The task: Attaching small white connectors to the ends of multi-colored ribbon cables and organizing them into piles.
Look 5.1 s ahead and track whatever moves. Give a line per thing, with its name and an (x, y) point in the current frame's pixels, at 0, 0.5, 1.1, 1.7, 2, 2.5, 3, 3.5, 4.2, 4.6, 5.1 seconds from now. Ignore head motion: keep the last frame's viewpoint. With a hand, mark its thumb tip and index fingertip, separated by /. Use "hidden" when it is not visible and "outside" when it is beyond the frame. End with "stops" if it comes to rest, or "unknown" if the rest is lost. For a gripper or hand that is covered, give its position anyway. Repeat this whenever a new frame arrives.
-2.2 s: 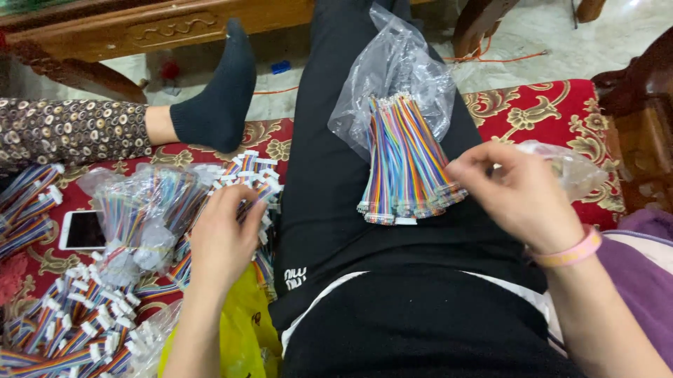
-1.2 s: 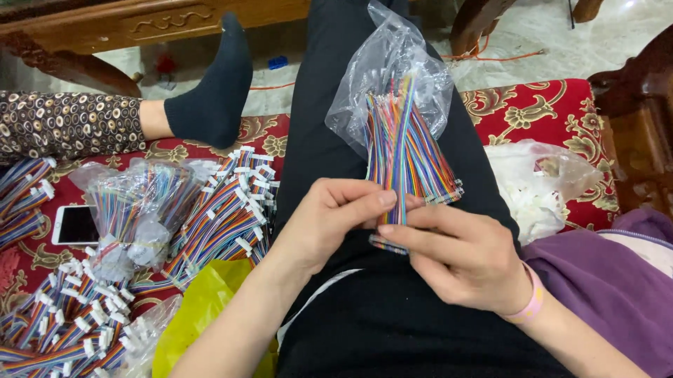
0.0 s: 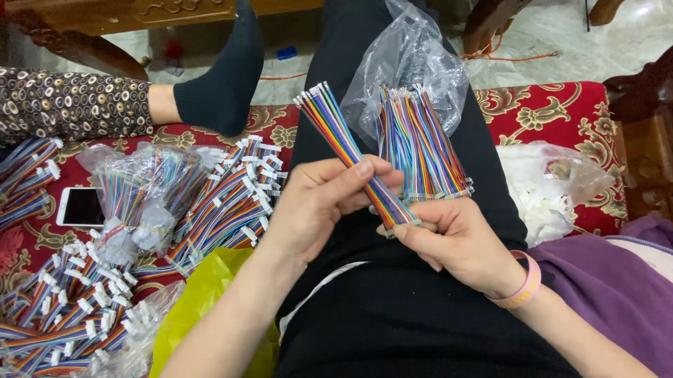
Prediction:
rainbow ribbon cable: (353, 160) (337, 200) (355, 239) (350, 236) (348, 230) (345, 233) (342, 253) (338, 253) (324, 248) stops
small white connector: hidden hidden hidden hidden hidden (419, 202) (394, 211) (399, 216) (393, 223) stops
left hand: (367, 169)/(387, 168) (362, 156)/(362, 187) (402, 216)/(407, 221) (389, 207)/(397, 209) (384, 203)/(393, 203) (379, 207)/(387, 204) (383, 241)/(391, 238) (387, 245)/(387, 252) (379, 240)/(381, 248) (374, 240)/(379, 249) (377, 241)/(374, 251)
right hand: (395, 227)/(396, 250) (393, 209)/(428, 252) (407, 178)/(389, 191) (405, 178)/(424, 224) (407, 185)/(393, 196) (415, 172)/(388, 157) (399, 229)/(381, 211) (403, 225)/(391, 216) (403, 228)/(387, 219) stops

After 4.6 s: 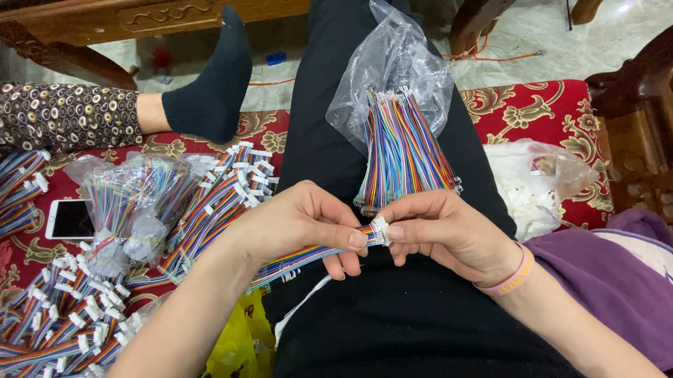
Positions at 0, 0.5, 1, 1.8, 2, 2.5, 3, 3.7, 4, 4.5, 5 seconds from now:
small white connector: (382, 229) (380, 227) (380, 229) (379, 232) (377, 233) (375, 234) (374, 233) (372, 231) (369, 236) (371, 228) (373, 220)
left hand: (363, 244)/(369, 252) (367, 244)/(364, 255) (364, 245)/(365, 255) (362, 246)/(365, 254) (362, 246)/(362, 255) (359, 249)/(361, 256) (363, 248)/(362, 257) (366, 241)/(362, 256) (358, 246)/(360, 253) (355, 237)/(349, 255) (364, 224)/(345, 248)
right hand: (389, 233)/(374, 224) (388, 230)/(373, 221) (388, 232)/(371, 227) (386, 233)/(370, 226) (385, 235)/(372, 228) (386, 239)/(371, 230) (380, 234)/(371, 231) (373, 233)/(371, 231) (372, 241)/(367, 236) (372, 232)/(372, 227) (375, 221)/(372, 220)

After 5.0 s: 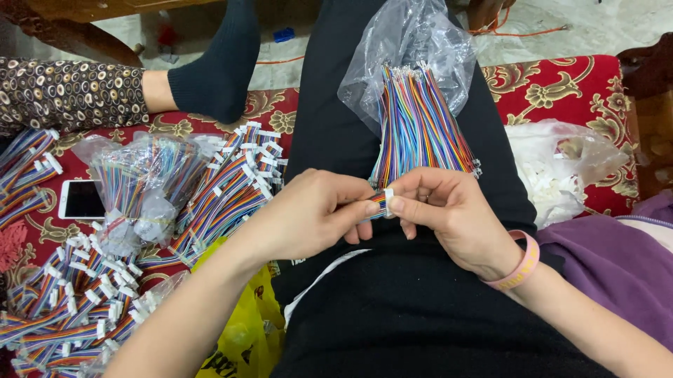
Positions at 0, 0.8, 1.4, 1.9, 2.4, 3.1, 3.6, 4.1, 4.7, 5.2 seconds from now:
rainbow ribbon cable: (324, 226) (308, 228) (215, 209) hidden hidden hidden hidden hidden hidden hidden
small white connector: (389, 203) (368, 201) hidden hidden hidden hidden hidden hidden hidden hidden
rainbow ribbon cable: hidden hidden hidden hidden hidden hidden hidden hidden (419, 118) (433, 16)
handful of small white connectors: hidden hidden hidden hidden hidden (539, 184) (558, 173) (558, 165) (532, 177) (521, 177)
left hand: (380, 207)/(359, 232) (356, 204)/(355, 228) (210, 182)/(213, 179) (191, 161)/(209, 154) (187, 159)/(199, 158) (428, 183)/(431, 159) (429, 175)/(427, 156) (424, 156)/(419, 148) (433, 166)/(425, 140) (389, 95)/(392, 65)
right hand: (391, 203)/(388, 202) (381, 206)/(373, 201) (546, 154)/(548, 156) (538, 192)/(523, 168) (517, 195)/(518, 179) (533, 181)/(525, 180) (565, 150)/(552, 150) (571, 142)/(558, 135) (546, 144)/(521, 168) (499, 138)/(473, 139)

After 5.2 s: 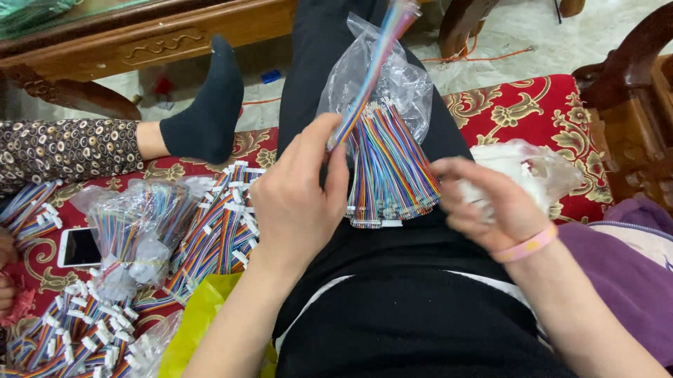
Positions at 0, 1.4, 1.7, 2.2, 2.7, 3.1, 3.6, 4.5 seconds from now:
rainbow ribbon cable: (368, 82) (309, 191) (306, 222) (331, 243) (331, 243) (328, 244) (331, 246) (323, 251)
handful of small white connectors: (478, 202) (389, 240) (410, 214) (413, 202) (414, 203) (409, 195) (405, 196) (403, 196)
left hand: (340, 146)/(340, 122) (284, 157)/(308, 150) (329, 178)/(344, 194) (365, 217)/(366, 232) (365, 217)/(369, 225) (362, 220)/(368, 224) (362, 224)/(374, 220) (349, 229)/(358, 233)
right hand: (455, 168)/(433, 170) (351, 251)/(346, 256) (368, 221)/(364, 225) (374, 178)/(365, 192) (376, 180)/(374, 194) (368, 199)/(365, 191) (365, 205)/(369, 193) (365, 203)/(361, 197)

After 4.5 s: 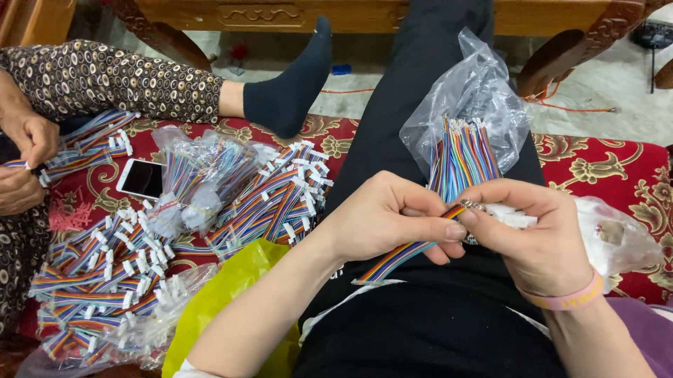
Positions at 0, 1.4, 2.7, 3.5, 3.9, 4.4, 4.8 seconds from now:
rainbow ribbon cable: (410, 247) (418, 246) (417, 237) stops
handful of small white connectors: (507, 217) (508, 227) (503, 229) (505, 236) (504, 237) (504, 234) (501, 230)
left hand: (460, 233)/(461, 240) (465, 228)/(467, 239) (463, 213)/(465, 220) (458, 205)/(460, 213) (460, 204)/(457, 218) (458, 204)/(456, 218) (457, 208)/(462, 219)
right hand: (462, 213)/(459, 206) (470, 193)/(445, 197) (487, 180)/(492, 234) (479, 185)/(488, 228) (481, 186)/(475, 208) (478, 188)/(491, 221) (481, 181)/(460, 201)

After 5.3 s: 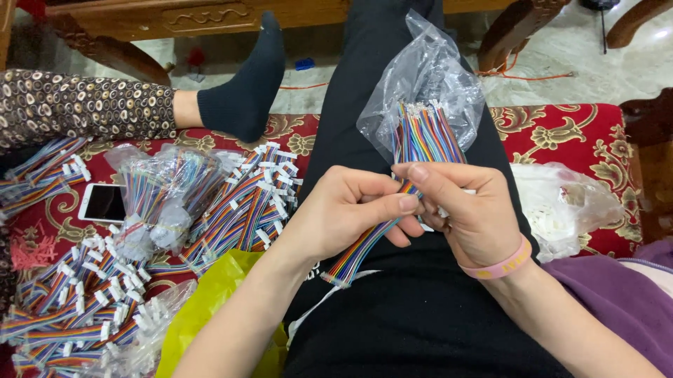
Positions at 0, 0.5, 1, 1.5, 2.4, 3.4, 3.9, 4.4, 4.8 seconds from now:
rainbow ribbon cable: (372, 233) (373, 219) (370, 219) (368, 223) (356, 241) (328, 249) stops
handful of small white connectors: (447, 208) (449, 212) (450, 205) (457, 219) (435, 223) (448, 230) (446, 229) (438, 226) (435, 224)
left hand: (415, 203)/(420, 215) (418, 189)/(424, 198) (410, 187)/(419, 196) (403, 191)/(413, 195) (402, 218)/(410, 227) (383, 242)/(383, 251) (384, 240)/(382, 250) (383, 244)/(375, 254) (381, 241)/(375, 252)
right hand: (414, 169)/(398, 171) (434, 162)/(436, 207) (445, 148)/(407, 186) (426, 173)/(442, 211) (412, 205)/(396, 194) (409, 225)/(390, 215) (406, 227)/(391, 216) (404, 227)/(389, 222) (401, 228)/(391, 223)

